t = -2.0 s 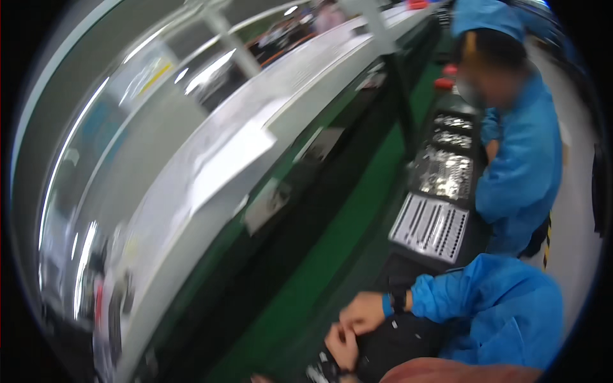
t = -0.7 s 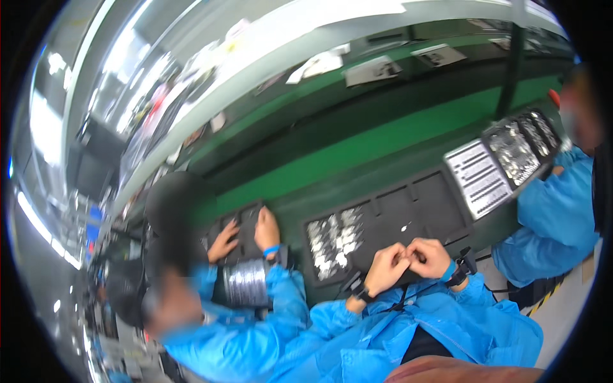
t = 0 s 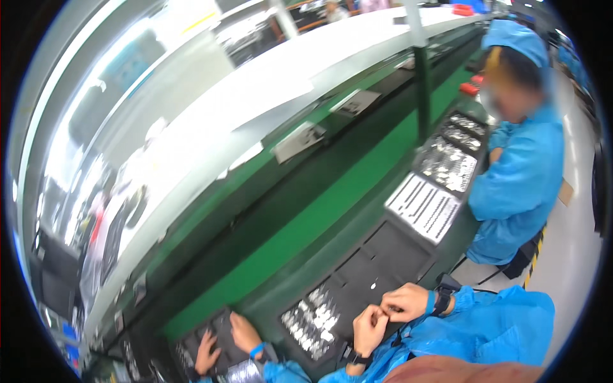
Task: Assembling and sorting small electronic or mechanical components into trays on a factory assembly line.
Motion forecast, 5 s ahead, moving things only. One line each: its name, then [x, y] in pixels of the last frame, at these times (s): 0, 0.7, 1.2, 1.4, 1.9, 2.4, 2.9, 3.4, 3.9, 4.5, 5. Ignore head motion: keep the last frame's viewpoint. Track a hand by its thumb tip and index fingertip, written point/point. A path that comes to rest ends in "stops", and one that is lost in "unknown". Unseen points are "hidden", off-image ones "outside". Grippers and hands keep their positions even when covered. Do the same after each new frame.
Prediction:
left hand: [382, 313]/[380, 314] [388, 310]/[387, 310] [382, 314]/[381, 314] [383, 313]/[383, 314] [379, 312]/[378, 314] [391, 314]/[391, 313] [397, 314]/[395, 313] [403, 305]/[399, 307] [405, 304]/[401, 306] [403, 309]/[400, 310] [402, 312]/[400, 312]
right hand: [387, 317]/[386, 311] [392, 315]/[391, 310] [389, 315]/[388, 310] [391, 316]/[391, 311] [389, 316]/[392, 312] [396, 317]/[397, 312] [400, 314]/[401, 309] [407, 302]/[409, 299] [406, 303]/[408, 300] [405, 308]/[406, 303] [406, 310]/[408, 305]

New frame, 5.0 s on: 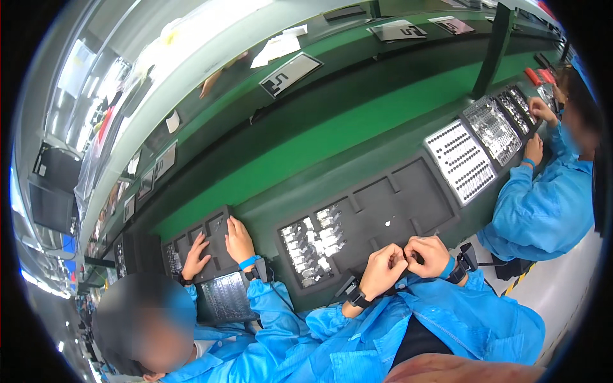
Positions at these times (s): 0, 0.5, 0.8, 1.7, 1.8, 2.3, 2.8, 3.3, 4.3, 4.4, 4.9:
left hand: [402, 258]/[400, 258] [402, 256]/[398, 257] [400, 257]/[397, 255] [386, 227]/[384, 225] [389, 227]/[387, 224] [361, 166]/[359, 161] [365, 193]/[361, 188] [351, 189]/[348, 183] [363, 202]/[366, 199] stops
right hand: [407, 258]/[411, 254] [404, 260]/[408, 255] [408, 259]/[409, 255] [392, 175]/[391, 174] [396, 173]/[396, 172] [395, 170]/[395, 169] [400, 166]/[400, 165] [401, 170]/[400, 172] [374, 200]/[374, 198] [374, 200]/[374, 198] [372, 205]/[371, 201]

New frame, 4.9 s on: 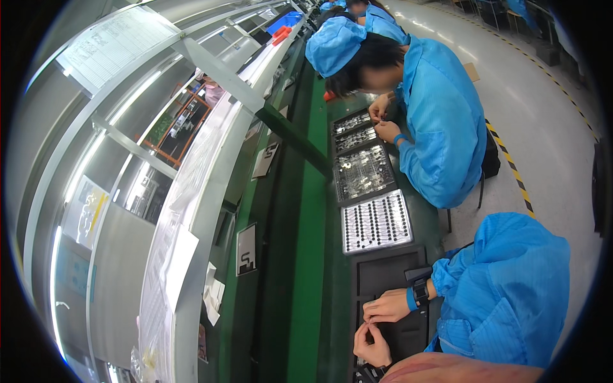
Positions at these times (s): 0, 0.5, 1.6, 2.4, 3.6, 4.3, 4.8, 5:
left hand: [372, 324]/[368, 323] [372, 323]/[369, 323] [373, 318]/[371, 317] [377, 310]/[375, 309] [366, 318]/[350, 313] [388, 315]/[379, 308] [336, 338]/[331, 337] [350, 331]/[344, 331]
right hand: [372, 322]/[370, 320] [374, 322]/[372, 319] [376, 315]/[374, 313] [379, 306]/[380, 304] [369, 303]/[369, 301] [328, 312]/[329, 310] [337, 321]/[336, 319] [343, 324]/[341, 322]

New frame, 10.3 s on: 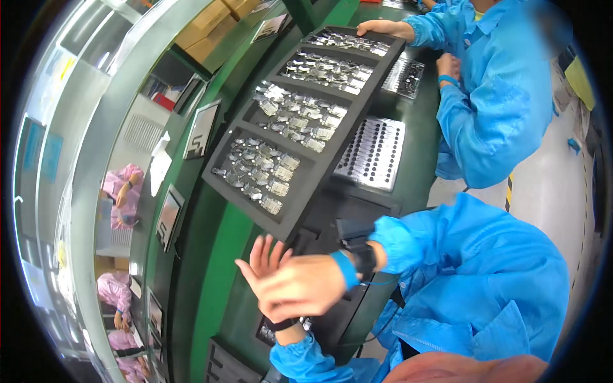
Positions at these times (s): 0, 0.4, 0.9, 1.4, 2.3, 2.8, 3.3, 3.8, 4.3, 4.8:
black foam tray full of silver components: [311, 98] [308, 92] [302, 109] [297, 105] [272, 127] [292, 72] [281, 163] [282, 132] [284, 125] [281, 108]
left hand: [247, 261]/[260, 242] [253, 218]/[259, 211] [258, 263]/[259, 252] [264, 288]/[269, 268] [261, 303]/[257, 281] [257, 311]/[253, 289] [249, 315]/[246, 317] [239, 199]/[229, 179] [234, 207]/[231, 183] [226, 217]/[217, 192]
right hand: [276, 314]/[273, 306] [344, 308]/[342, 304] [375, 214]/[373, 212] [396, 132]/[394, 130] [312, 79]/[311, 84] [313, 84]/[310, 92] [310, 104]/[309, 111] stops

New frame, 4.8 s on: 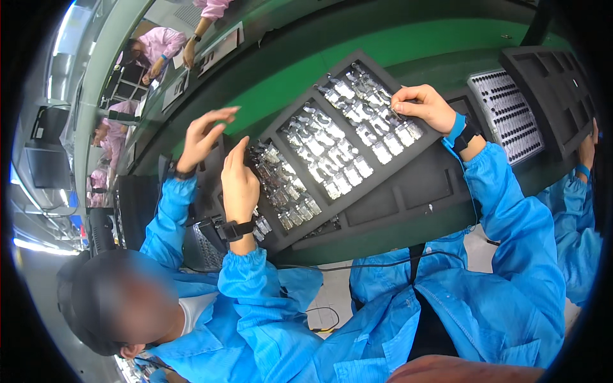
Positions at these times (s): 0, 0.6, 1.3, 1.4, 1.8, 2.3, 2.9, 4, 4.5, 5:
black foam tray full of silver components: [305, 166] [306, 161] [306, 158] [306, 156] [310, 157] [309, 157] [307, 158] [396, 128] [408, 143] [377, 173]
left hand: [243, 166]/[247, 137] [243, 159]/[246, 138] [251, 152]/[257, 125] [247, 155]/[251, 130] [245, 159]/[247, 135] [278, 140]/[265, 125] [327, 63]/[331, 57] [260, 213]/[263, 193] [273, 217]/[268, 181] [268, 243]/[259, 195]
right hand: [396, 107]/[392, 109] [398, 104]/[392, 105] [396, 104]/[390, 103] [396, 104]/[389, 103] [396, 103]/[390, 103] [395, 102]/[391, 105] [409, 89]/[404, 90] unknown

